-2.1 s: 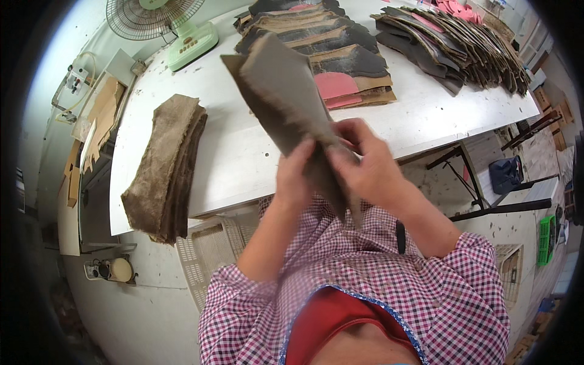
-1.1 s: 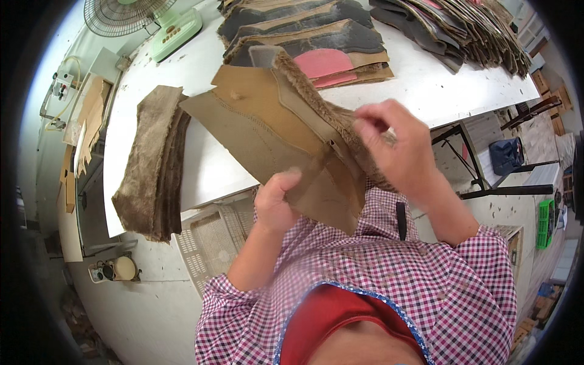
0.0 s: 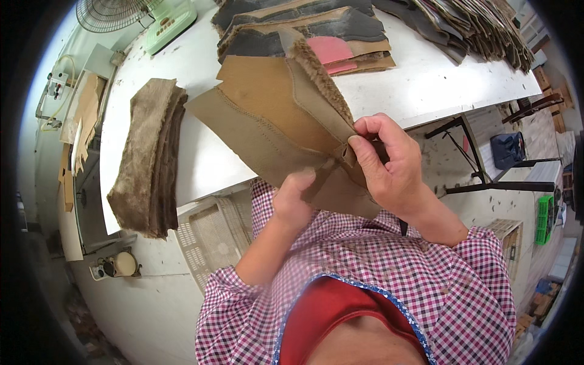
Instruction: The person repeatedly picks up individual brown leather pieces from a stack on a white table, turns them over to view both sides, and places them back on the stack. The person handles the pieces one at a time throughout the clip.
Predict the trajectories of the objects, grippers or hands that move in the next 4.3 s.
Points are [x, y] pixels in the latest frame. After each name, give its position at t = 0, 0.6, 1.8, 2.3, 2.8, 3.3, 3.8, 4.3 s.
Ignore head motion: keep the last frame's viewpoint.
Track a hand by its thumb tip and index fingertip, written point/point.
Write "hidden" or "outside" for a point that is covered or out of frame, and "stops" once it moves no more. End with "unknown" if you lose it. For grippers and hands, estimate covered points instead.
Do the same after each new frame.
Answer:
brown fur-lined leather boot piece: [297, 135] [304, 148] [307, 168] [292, 168] [301, 168] [305, 170] [312, 174] [323, 119]
left hand: [305, 176]/[326, 144] [236, 117]/[261, 94] [250, 164]/[272, 132] [233, 175]/[253, 130] [263, 175]/[283, 135] [272, 176]/[294, 144] [290, 179]/[308, 146] [342, 212]/[350, 181]
right hand: [355, 142]/[358, 135] [349, 137]/[355, 139] [337, 108]/[336, 100] [336, 172]/[341, 157] [340, 169]/[346, 157] [338, 167]/[345, 156] [340, 152]/[349, 151] [370, 40]/[350, 40]

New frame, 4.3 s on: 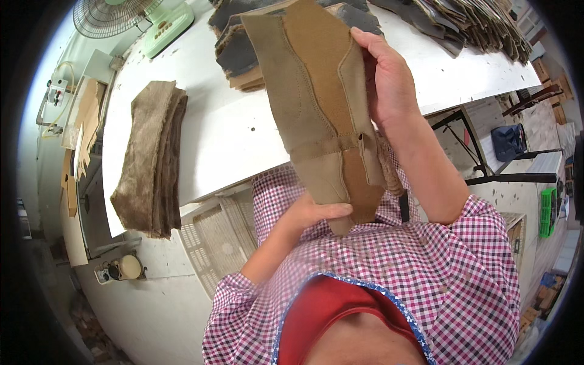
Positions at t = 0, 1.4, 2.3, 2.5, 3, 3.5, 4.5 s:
brown fur-lined leather boot piece: [321, 114] [266, 124] [274, 112] [273, 113] [285, 103] [310, 95] [318, 55]
left hand: [344, 206]/[350, 176] [295, 178]/[292, 138] [324, 167]/[310, 142] [325, 167]/[311, 141] [336, 169]/[322, 142] [360, 176]/[346, 154] [252, 136]/[254, 98]
right hand: [364, 35]/[344, 35] [344, 148]/[350, 131] [353, 162]/[357, 154] [350, 160]/[354, 153] [351, 142]/[349, 136] [366, 116]/[361, 110] [399, 25]/[383, 29]

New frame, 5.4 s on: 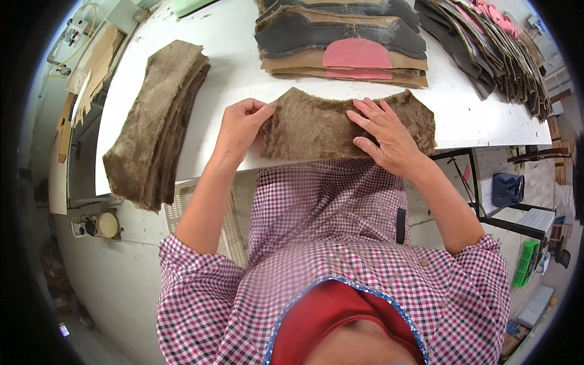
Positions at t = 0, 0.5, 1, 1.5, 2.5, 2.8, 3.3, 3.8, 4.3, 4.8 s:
brown fur-lined leather boot piece: [339, 128] [342, 128] [361, 129] [346, 128] [148, 116] stops
brown fur-lined leather boot piece: [342, 46] [342, 46] [342, 46] [342, 46] [346, 44] [357, 68] [344, 120] [346, 115] [325, 143] [316, 128]
left hand: [271, 107]/[271, 114] [272, 116]/[265, 107] [343, 115]/[337, 91] [361, 115]/[344, 103] [273, 32]/[264, 15] [348, 114]/[358, 109] [296, 90]/[338, 85] [337, 127]/[344, 108] [300, 159]/[327, 132] [305, 152]/[326, 119]
right hand: [357, 140]/[352, 113] [346, 139]/[347, 105] [324, 152]/[329, 110] [408, 117]/[416, 93] [367, 46]/[360, 47] [368, 46]/[358, 57] [384, 128]/[367, 115] [361, 136]/[363, 112] [367, 119]/[361, 115] [386, 128]/[390, 115]

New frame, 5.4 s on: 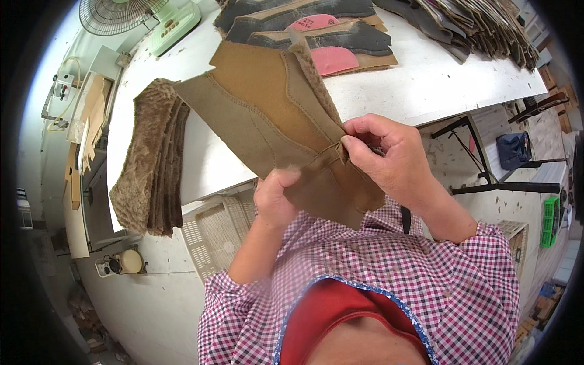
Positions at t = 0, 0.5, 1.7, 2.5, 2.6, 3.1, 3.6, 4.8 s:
brown fur-lined leather boot piece: [292, 132] [295, 141] [323, 169] [288, 164] [286, 163] [301, 161] [303, 168] [307, 120]
left hand: [287, 172]/[305, 135] [264, 174]/[274, 134] [266, 167]/[290, 134] [236, 166]/[261, 128] [239, 168]/[262, 129] [269, 164]/[292, 131] [286, 170]/[304, 138] [323, 198]/[331, 167]
right hand: [348, 144]/[344, 135] [360, 134]/[356, 129] [316, 122]/[310, 124] [340, 171]/[345, 158] [344, 172]/[349, 160] [339, 163]/[347, 152] [336, 150]/[349, 149] [362, 133]/[343, 146]

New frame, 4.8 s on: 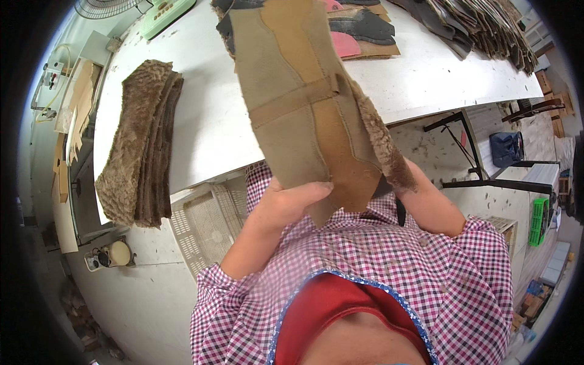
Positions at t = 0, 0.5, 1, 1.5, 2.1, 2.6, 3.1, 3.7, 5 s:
brown fur-lined leather boot piece: [306, 105] [311, 112] [284, 111] [283, 102] [281, 94] [288, 90] [311, 87] [327, 76] [327, 110]
left hand: [324, 187]/[331, 154] [321, 187]/[326, 143] [299, 175]/[298, 127] [307, 170]/[306, 136] [323, 154]/[312, 129] [335, 162]/[323, 138] [361, 171]/[350, 150] [349, 174]/[339, 153] [284, 153]/[283, 141]
right hand: [364, 120]/[343, 133] [344, 103]/[334, 111] [357, 143]/[365, 124] [362, 164]/[364, 152] [356, 152]/[361, 144] [355, 142]/[359, 133] [373, 113]/[371, 112] [424, 48]/[416, 40] [313, 122]/[280, 104]

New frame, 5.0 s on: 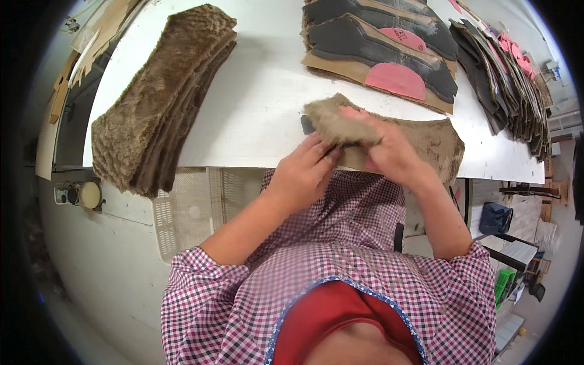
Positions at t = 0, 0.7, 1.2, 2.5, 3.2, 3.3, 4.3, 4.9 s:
brown fur-lined leather boot piece: [388, 141] [393, 146] [397, 146] [390, 146] [385, 141] [386, 141] [293, 92] [155, 82]
left hand: [329, 165]/[335, 153] [362, 96]/[371, 95] [383, 148]/[393, 125] [386, 151]/[396, 124] [431, 165]/[441, 140] [432, 165]/[441, 140] [316, 54]/[304, 53] [162, 38]/[148, 42]
right hand: [370, 147]/[344, 116] [360, 160]/[342, 127] [470, 152]/[460, 151] [449, 136]/[451, 140] [457, 139]/[457, 135] [459, 140]/[459, 135] [441, 141]/[447, 125] [431, 142]/[444, 125]

